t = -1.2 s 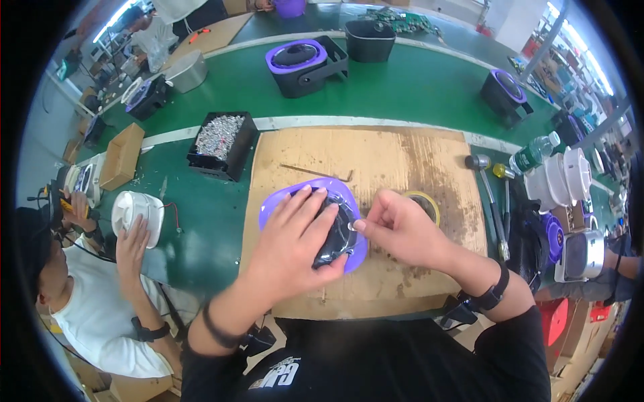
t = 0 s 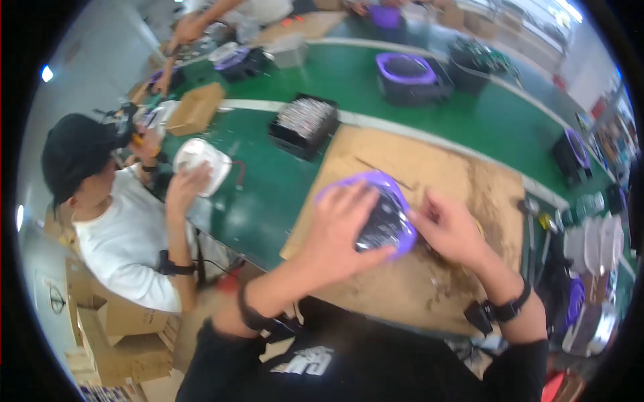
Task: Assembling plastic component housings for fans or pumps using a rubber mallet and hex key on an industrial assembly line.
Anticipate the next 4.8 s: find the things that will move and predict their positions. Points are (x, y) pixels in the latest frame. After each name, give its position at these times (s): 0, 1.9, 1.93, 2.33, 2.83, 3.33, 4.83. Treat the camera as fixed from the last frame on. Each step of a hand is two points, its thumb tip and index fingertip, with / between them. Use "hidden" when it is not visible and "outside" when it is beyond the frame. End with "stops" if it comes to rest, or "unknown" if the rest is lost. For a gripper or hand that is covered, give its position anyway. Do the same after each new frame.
purple housing with circuit board: (367, 216) (382, 227) (382, 227) (374, 219) (382, 220) (386, 229) (381, 235)
black round cover with film: (378, 219) (384, 231) (385, 231) (381, 222) (387, 224) (393, 229) (381, 235)
flat metal pry tool: hidden hidden hidden hidden hidden (418, 255) (401, 260)
left hand: (383, 247)/(371, 190) (379, 259)/(390, 190) (381, 259)/(392, 190) (381, 251)/(388, 190) (383, 252)/(391, 194) (405, 233)/(387, 192) (400, 220)/(375, 193)
right hand: (409, 214)/(426, 219) (402, 197)/(409, 187) (403, 200)/(409, 189) (418, 207)/(428, 200) (413, 240)/(423, 241) (432, 264)/(435, 256) (399, 263)/(414, 263)

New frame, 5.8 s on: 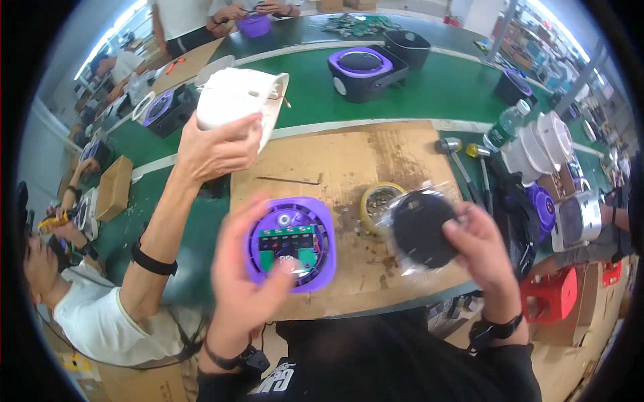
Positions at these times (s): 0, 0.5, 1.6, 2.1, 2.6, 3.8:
purple housing with circuit board: (290, 244) (254, 242) (207, 244) (183, 253) stops
black round cover with film: (425, 229) (568, 273) (499, 383) hidden hidden hidden
white fan housing: (241, 105) (241, 105) (241, 105) (241, 105) (283, 131) (250, 214)
left hand: (298, 264)/(268, 198) (256, 140)/(249, 111) (201, 259)/(179, 247) (263, 164)/(219, 129) (299, 154)/(263, 120) (190, 219)/(230, 174)
right hand: (453, 225)/(452, 215) (580, 278)/(577, 277) (486, 380)/(486, 386) (567, 314)/(570, 313) (459, 173)/(456, 163) (332, 143)/(335, 82)

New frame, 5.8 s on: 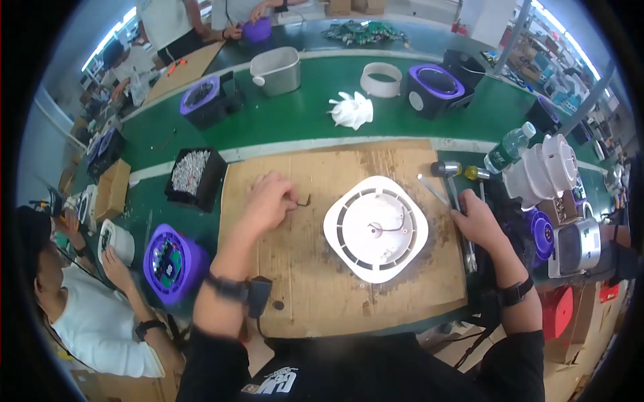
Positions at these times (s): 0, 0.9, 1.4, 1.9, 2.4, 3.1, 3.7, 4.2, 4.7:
white fan housing: (375, 229) (375, 229) (375, 229) (375, 229) (375, 229) (375, 109) (362, 97) stops
metal hex key: (300, 203) (381, 199) (382, 195) (378, 201) (297, 206) (279, 214) (291, 205) (280, 211) (280, 211)
rubber mallet with yellow tip: (455, 199) (496, 215) (527, 160) (548, 123) (458, 196) stops
left hand: (287, 200)/(294, 189) (373, 203)/(378, 201) (378, 204)/(380, 205) (368, 212)/(373, 212) (297, 210)/(298, 201) (308, 217)/(307, 201) (293, 212)/(292, 199) (276, 196)/(277, 185) (282, 183)/(280, 172)
right hand: (456, 212)/(464, 201) (495, 237)/(488, 242) (515, 195)/(505, 211) (526, 165)/(518, 198) (419, 262)/(406, 232) (402, 104)/(392, 102) (350, 209)/(419, 212) outside/(427, 345) (439, 281)/(433, 278)

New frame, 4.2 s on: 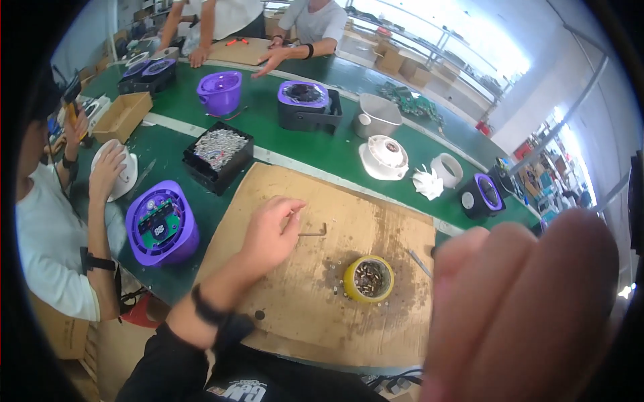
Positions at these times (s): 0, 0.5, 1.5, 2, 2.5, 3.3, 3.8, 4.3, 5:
metal hex key: (307, 234) (307, 234) (307, 234) (307, 234) (307, 234) (306, 233) (259, 174) (295, 245) (321, 250)
rubber mallet with yellow tip: (442, 272) (442, 272) (442, 272) (442, 272) (442, 272) (442, 272) (449, 267) (478, 253) (362, 217)
purple housing with wires: (220, 92) (220, 92) (231, 93) (243, 84) (329, 169) (304, 274) stops
left hand: (294, 214)/(299, 204) (310, 205)/(311, 195) (219, 82)/(202, 88) (227, 86)/(227, 87) (279, 144)/(285, 149) (291, 229)/(293, 231) (269, 176)/(272, 171) (296, 249)/(296, 246) (318, 255)/(311, 250)
right hand: (505, 340)/(504, 327) (436, 328)/(428, 327) (431, 318)/(435, 309) (440, 314)/(439, 309) (444, 314)/(444, 304) (445, 275)/(454, 277) (448, 271)/(450, 278) (484, 261)/(473, 265) (376, 228)/(384, 230)

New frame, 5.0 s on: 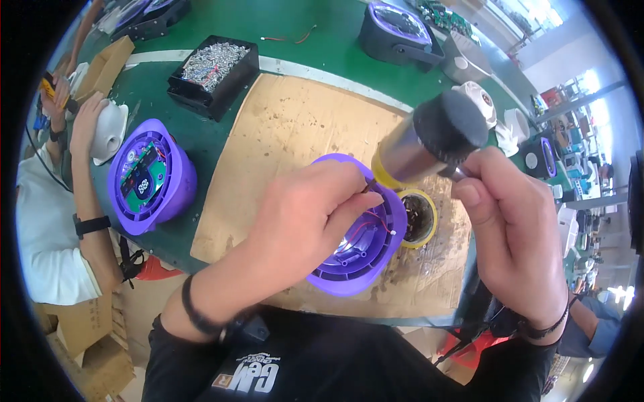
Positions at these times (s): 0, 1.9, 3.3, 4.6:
metal hex key: (366, 191) (371, 203) (347, 133) (347, 133)
rubber mallet with yellow tip: (448, 166) (482, 156) (481, 195) (481, 195)
purple housing with wires: (347, 226) (347, 226) (327, 226) (290, 111)
left hand: (365, 203)/(356, 196) (354, 215)/(344, 210) (309, 274)/(302, 264) (297, 124)/(296, 90)
right hand: (466, 185)/(467, 184) (489, 175)/(475, 175) (454, 226)/(458, 207) (319, 152)/(346, 57)

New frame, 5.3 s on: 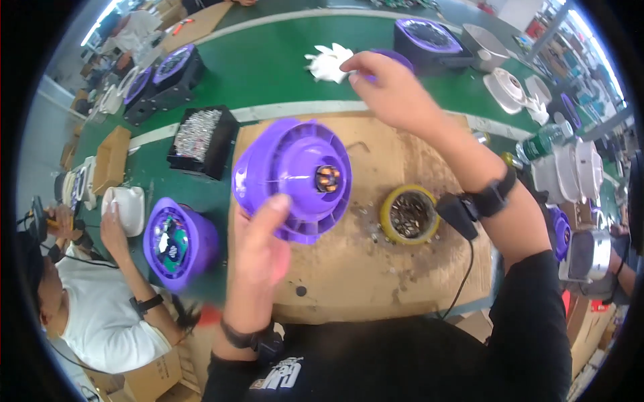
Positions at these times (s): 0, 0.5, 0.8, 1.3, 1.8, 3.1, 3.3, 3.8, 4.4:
metal hex key: (335, 157) (335, 157) (343, 147) (431, 161) (435, 189) (376, 146) (338, 177) (316, 178) (310, 170)
rubber mallet with yellow tip: (490, 168) (490, 168) (485, 169) (496, 164) (537, 169) (513, 172) (497, 192) stops
purple housing with wires: (293, 181) (424, 213) (422, 212) (422, 212) (422, 212) (422, 212) (422, 212) (451, 121) (347, 69)
small motor stator: (327, 179) hidden hidden hidden hidden hidden hidden (412, 220) (412, 220)
left hand: (278, 194)/(283, 164) (412, 258)/(415, 248) (340, 142)/(334, 135) (429, 166)/(435, 148) (438, 179)/(448, 175) (360, 153)/(375, 147) (333, 183)/(343, 180) (311, 185)/(315, 178) (303, 177)/(308, 171)
right hand: (353, 87)/(349, 67) (510, 194)/(506, 189) (500, 203)/(510, 200) (509, 200)/(512, 201) (540, 224)/(532, 233) (522, 209)/(528, 200) (470, 244)/(479, 203) (494, 99)/(477, 104) (380, 93)/(390, 91)

